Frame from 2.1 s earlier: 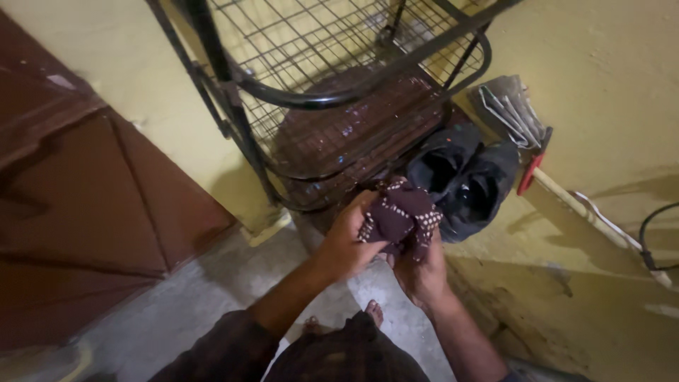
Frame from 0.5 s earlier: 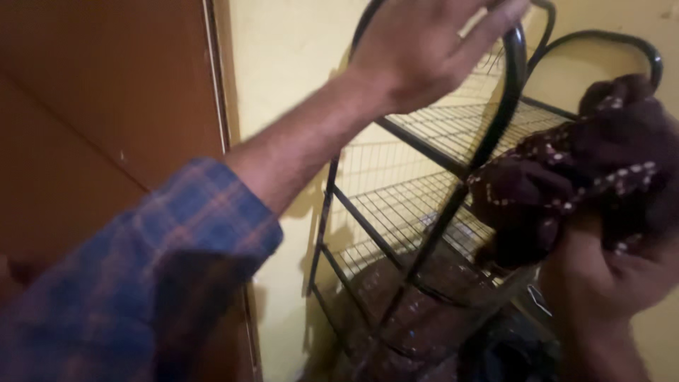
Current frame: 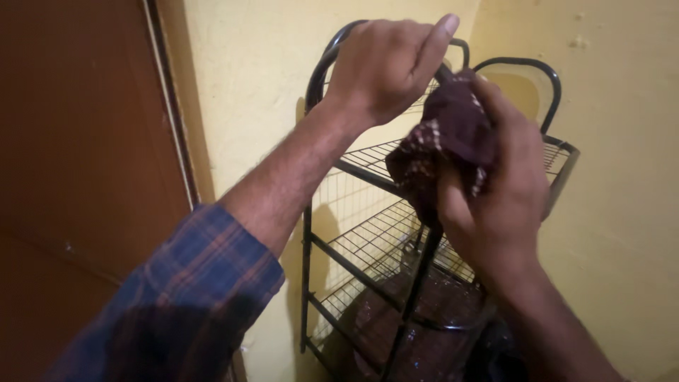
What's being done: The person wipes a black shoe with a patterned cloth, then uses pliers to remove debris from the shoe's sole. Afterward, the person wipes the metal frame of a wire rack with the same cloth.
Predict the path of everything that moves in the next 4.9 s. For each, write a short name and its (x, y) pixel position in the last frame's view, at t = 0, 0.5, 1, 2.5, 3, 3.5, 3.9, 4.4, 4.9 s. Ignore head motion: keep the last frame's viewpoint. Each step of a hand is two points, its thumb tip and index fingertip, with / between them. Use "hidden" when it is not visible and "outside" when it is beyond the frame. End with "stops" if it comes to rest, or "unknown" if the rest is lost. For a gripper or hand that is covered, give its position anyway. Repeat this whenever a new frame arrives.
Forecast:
dark maroon patterned cloth: (443, 143) (434, 100) (446, 145) (447, 147) (399, 101) (401, 88) (393, 150) (422, 118) (434, 114)
left hand: (445, 27)/(411, 74) (438, 36)/(429, 60) (449, 37)/(423, 64) (379, 29)/(366, 68) (378, 39)/(378, 62) (379, 42)/(380, 57) (408, 35)/(424, 0) (463, 66)/(422, 62) (455, 56)/(431, 60)
right hand: (459, 152)/(486, 88) (449, 93)/(452, 57) (463, 149)/(469, 113) (458, 131)/(472, 103) (393, 73)/(411, 40) (387, 61)/(412, 24) (383, 70)/(409, 32) (470, 132)/(451, 139) (447, 172)/(451, 142)

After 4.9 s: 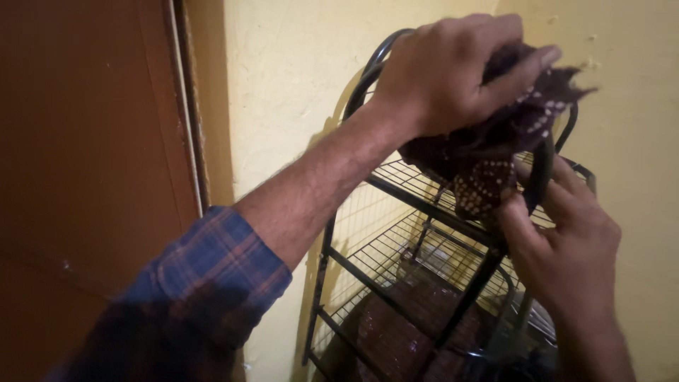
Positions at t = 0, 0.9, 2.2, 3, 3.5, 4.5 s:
dark maroon patterned cloth: (499, 127) (413, 103) (480, 74) (405, 93) (525, 103) (547, 143)
left hand: (538, 65)/(498, 67) (400, 61)/(394, 38) (602, 169)/(554, 140) (407, 8)/(405, 36) (568, 92)/(551, 64) (587, 134)/(550, 111)
right hand: (512, 193)/(516, 159) (524, 191)/(524, 164) (479, 217)/(498, 227) (484, 196)/(501, 216) (488, 206)/(505, 213) (468, 221)/(501, 215)

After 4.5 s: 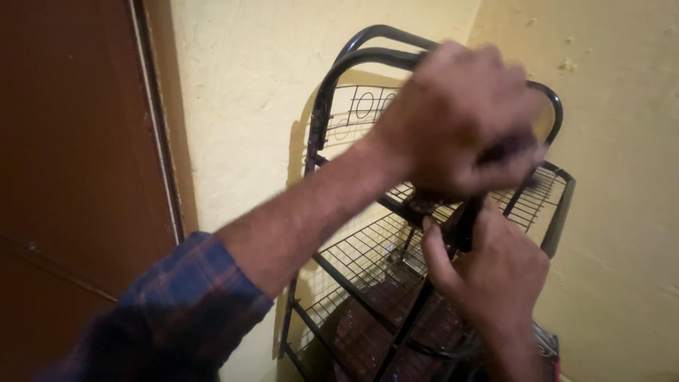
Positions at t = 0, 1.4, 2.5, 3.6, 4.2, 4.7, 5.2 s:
dark maroon patterned cloth: (499, 152) (445, 131) (357, 205) (392, 198) (405, 218) (449, 270) (616, 286)
left hand: (532, 145)/(503, 121) (518, 243)/(507, 208) (346, 177)/(340, 171) (412, 201)/(415, 195) (379, 187)/(398, 180) (491, 145)/(490, 148) (543, 189)/(545, 216)
right hand: (431, 225)/(463, 219) (417, 229)/(455, 201) (421, 215)/(446, 219) (425, 208)/(445, 205) (399, 221)/(460, 153) (455, 255)/(481, 224) (571, 292)/(578, 272)

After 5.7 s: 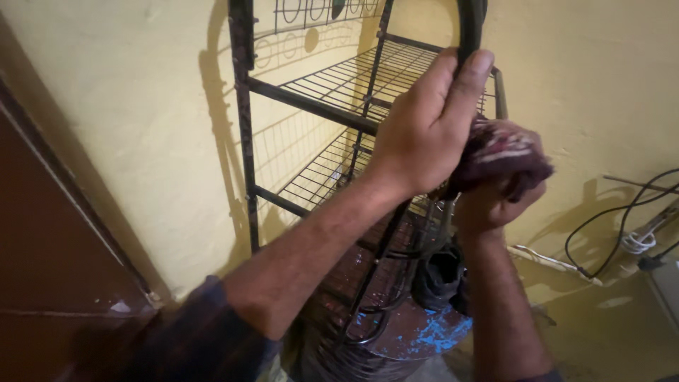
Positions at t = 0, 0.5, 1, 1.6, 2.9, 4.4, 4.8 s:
dark maroon patterned cloth: (499, 157) (544, 147) (454, 230) (424, 209) (421, 212) (461, 156) (459, 145)
left hand: (480, 69)/(485, 91) (456, 91)/(433, 118) (407, 126)/(387, 145) (394, 154)/(405, 127) (385, 154)/(400, 131) (429, 145)/(386, 148) (426, 138)/(386, 154)
right hand: (516, 162)/(496, 140) (564, 139)/(545, 133) (442, 220)/(442, 204) (460, 178)/(467, 168) (447, 192)/(455, 189) (499, 125)/(509, 88) (503, 93)/(499, 70)

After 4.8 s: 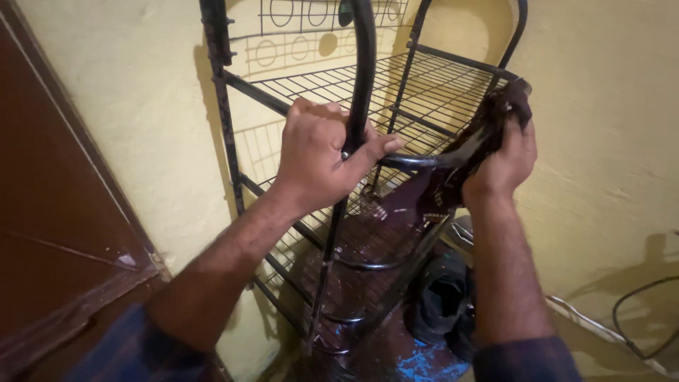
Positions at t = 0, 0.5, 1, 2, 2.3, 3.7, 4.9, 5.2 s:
dark maroon patterned cloth: (462, 164) (466, 163) (445, 184) (477, 165) (481, 162) (494, 122) (519, 88) (522, 110)
left hand: (396, 147)/(365, 160) (394, 139)/(364, 160) (383, 119)/(352, 89) (470, 147)/(451, 134) (483, 149)/(452, 126) (493, 104)/(486, 98) (499, 109)/(493, 89) (503, 109)/(496, 91)
right hand: (514, 115)/(513, 92) (508, 134)/(511, 102) (474, 165)/(473, 130) (511, 127)/(514, 92) (517, 116)/(517, 88) (543, 67)/(532, 61) (504, 116)/(523, 80) (530, 126)/(538, 96)

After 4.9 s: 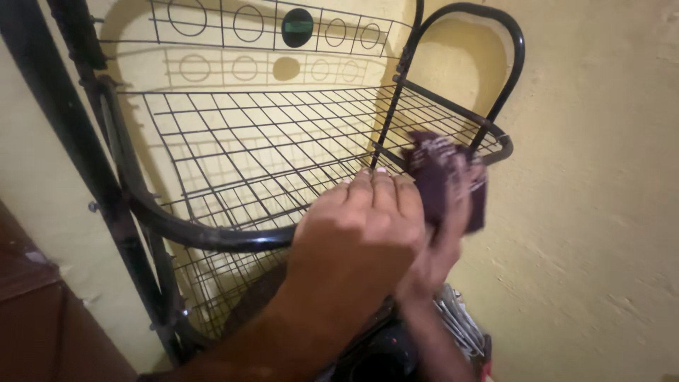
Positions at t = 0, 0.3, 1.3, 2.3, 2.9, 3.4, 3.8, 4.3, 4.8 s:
dark maroon patterned cloth: (443, 180) (444, 209) (448, 167) (471, 177) (462, 213) (466, 214) (469, 214) (473, 215) (461, 221)
left hand: (393, 209)/(388, 182) (396, 211)/(390, 185) (388, 181)/(380, 149) (291, 187)/(286, 183) (227, 200)/(212, 238) unknown
right hand: (423, 211)/(453, 169) (450, 233)/(473, 193) (455, 176)/(468, 139) (513, 131)/(480, 118) (494, 153)/(462, 147) unknown

